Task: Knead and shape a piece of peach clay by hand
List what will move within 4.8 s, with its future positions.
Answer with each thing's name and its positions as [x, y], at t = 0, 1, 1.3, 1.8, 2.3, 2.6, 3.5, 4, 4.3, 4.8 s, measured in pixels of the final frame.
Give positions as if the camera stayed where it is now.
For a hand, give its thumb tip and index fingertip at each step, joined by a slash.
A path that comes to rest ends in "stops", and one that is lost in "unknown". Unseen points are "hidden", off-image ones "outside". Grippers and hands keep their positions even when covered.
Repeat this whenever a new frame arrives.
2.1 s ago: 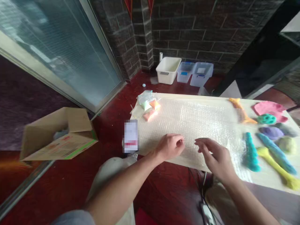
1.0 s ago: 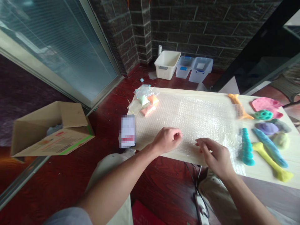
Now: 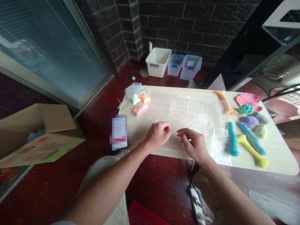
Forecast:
bag of peach clay: [140, 109] [142, 108] [139, 107] [160, 120] [175, 137] [178, 139] [175, 141] [177, 140] [178, 140] [180, 139]
left hand: [170, 129]/[172, 133] [154, 117]/[156, 110] [145, 115]/[145, 107] [160, 122]/[162, 121] [181, 140]/[171, 140] [182, 142]/[172, 140] [176, 141]/[171, 142] [176, 139]/[174, 138] [173, 136]/[174, 137] [177, 142]/[178, 138]
right hand: [181, 133]/[177, 134] [188, 136]/[183, 137] [190, 137]/[185, 139] [191, 137]/[185, 138] [186, 147]/[183, 140] [184, 147]/[179, 138] [177, 154]/[172, 142] [176, 151]/[174, 137] [176, 147]/[173, 137] [181, 146]/[178, 134]

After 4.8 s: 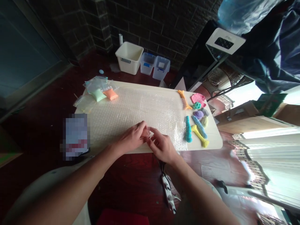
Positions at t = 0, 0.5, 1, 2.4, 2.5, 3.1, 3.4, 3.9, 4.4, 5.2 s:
bag of peach clay: [147, 134] [143, 135] [144, 137] [143, 141] [143, 141] [144, 139] [143, 138] [147, 138] stops
left hand: [146, 137]/[146, 134] [142, 134]/[142, 132] [143, 136]/[140, 138] [142, 141]/[141, 141] [142, 139]/[142, 140] [147, 141]/[143, 136] [144, 137]/[144, 135] [149, 139]/[146, 138] [147, 141]/[141, 139] [146, 136]/[143, 139]
right hand: [148, 140]/[146, 129] [145, 145]/[143, 133] [144, 148]/[141, 136] [143, 151]/[141, 144] [143, 150]/[142, 144] [144, 148]/[142, 135] [144, 148]/[142, 137] [144, 149]/[143, 137] [150, 147]/[146, 137] [143, 154]/[141, 139]

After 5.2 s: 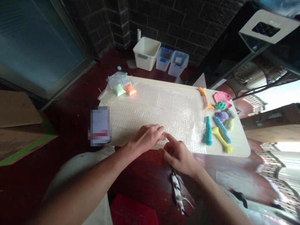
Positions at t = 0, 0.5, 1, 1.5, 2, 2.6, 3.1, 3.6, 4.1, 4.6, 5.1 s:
bag of peach clay: [163, 136] [164, 139] [161, 145] [163, 138] [163, 141] [166, 143] [161, 139] [164, 136] [162, 138] [161, 139] [159, 139]
left hand: [163, 134]/[160, 137] [163, 138]/[162, 139] [163, 149]/[156, 148] [166, 142]/[162, 138] [164, 139]/[159, 138] [166, 139]/[160, 142] [161, 135]/[159, 137] [168, 141]/[164, 135] [165, 139]/[163, 133] [162, 139]/[163, 133] [160, 136]/[159, 136]
right hand: [160, 152]/[158, 136] [159, 155]/[157, 146] [159, 157]/[158, 149] [167, 147]/[165, 135] [165, 149]/[161, 138] [164, 148]/[163, 144] [165, 149]/[159, 135] [170, 144]/[166, 137] [165, 150]/[160, 137] [162, 153]/[157, 140] [161, 154]/[157, 139]

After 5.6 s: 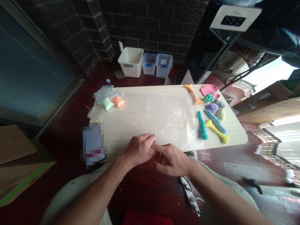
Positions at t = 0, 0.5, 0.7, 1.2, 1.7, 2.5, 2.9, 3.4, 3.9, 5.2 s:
bag of peach clay: [154, 148] [151, 143] [149, 142] [150, 142] [151, 145] [153, 141] [151, 144] [150, 146] [150, 143] [155, 143]
left hand: [154, 145]/[153, 147] [150, 141]/[150, 141] [149, 140]/[150, 139] [149, 138]/[152, 139] [154, 145]/[146, 143] [158, 143]/[151, 142] [153, 146]/[150, 143] [151, 146]/[150, 144] [152, 145]/[155, 136] [152, 140]/[154, 138]
right hand: [154, 165]/[149, 155] [153, 156]/[149, 142] [153, 156]/[149, 140] [151, 159]/[146, 142] [153, 156]/[147, 143] [159, 149]/[155, 139] [155, 157]/[148, 145] [155, 164]/[148, 148] [152, 163]/[147, 145] [153, 150]/[149, 142]

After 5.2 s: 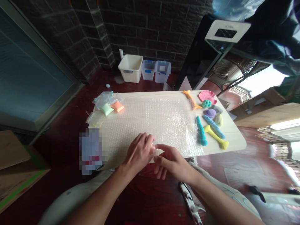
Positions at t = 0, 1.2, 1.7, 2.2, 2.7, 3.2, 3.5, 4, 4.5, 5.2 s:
bag of peach clay: [154, 150] [139, 143] [142, 144] [148, 150] [159, 153] [160, 148] [157, 146] [152, 158] [151, 161] [148, 159]
left hand: [151, 146]/[153, 145] [137, 138]/[138, 142] [142, 142]/[142, 143] [148, 148]/[147, 149] [157, 149]/[156, 154] [161, 153]/[161, 150] [158, 149]/[158, 148] [155, 166]/[149, 163] [151, 171]/[146, 165] [150, 170]/[146, 167]
right hand: [152, 158]/[149, 148] [139, 151]/[141, 143] [139, 154]/[140, 142] [148, 162]/[145, 151] [159, 173]/[150, 155] [157, 169]/[153, 152] [160, 152]/[157, 144] [159, 173]/[151, 160] [155, 176]/[149, 165] [156, 177]/[148, 163]

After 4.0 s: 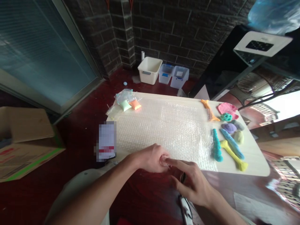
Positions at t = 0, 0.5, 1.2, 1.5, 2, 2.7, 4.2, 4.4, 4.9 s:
bag of peach clay: [164, 161] [162, 163] [160, 160] [158, 161] [161, 156] hidden [168, 148] [169, 147] [165, 149]
left hand: [165, 169]/[160, 165] [161, 173]/[158, 166] [160, 172]/[156, 168] [157, 170]/[155, 169] [158, 158]/[157, 160] [164, 167]/[162, 165] [166, 143]/[165, 151] [167, 142]/[166, 150] [164, 134]/[164, 146]
right hand: [170, 178]/[163, 162] [165, 179]/[160, 166] [167, 180]/[161, 164] [164, 181]/[161, 151] [163, 181]/[167, 143] [155, 185]/[157, 148] [177, 148]/[175, 137] [178, 147]/[175, 139] [168, 162]/[172, 138]

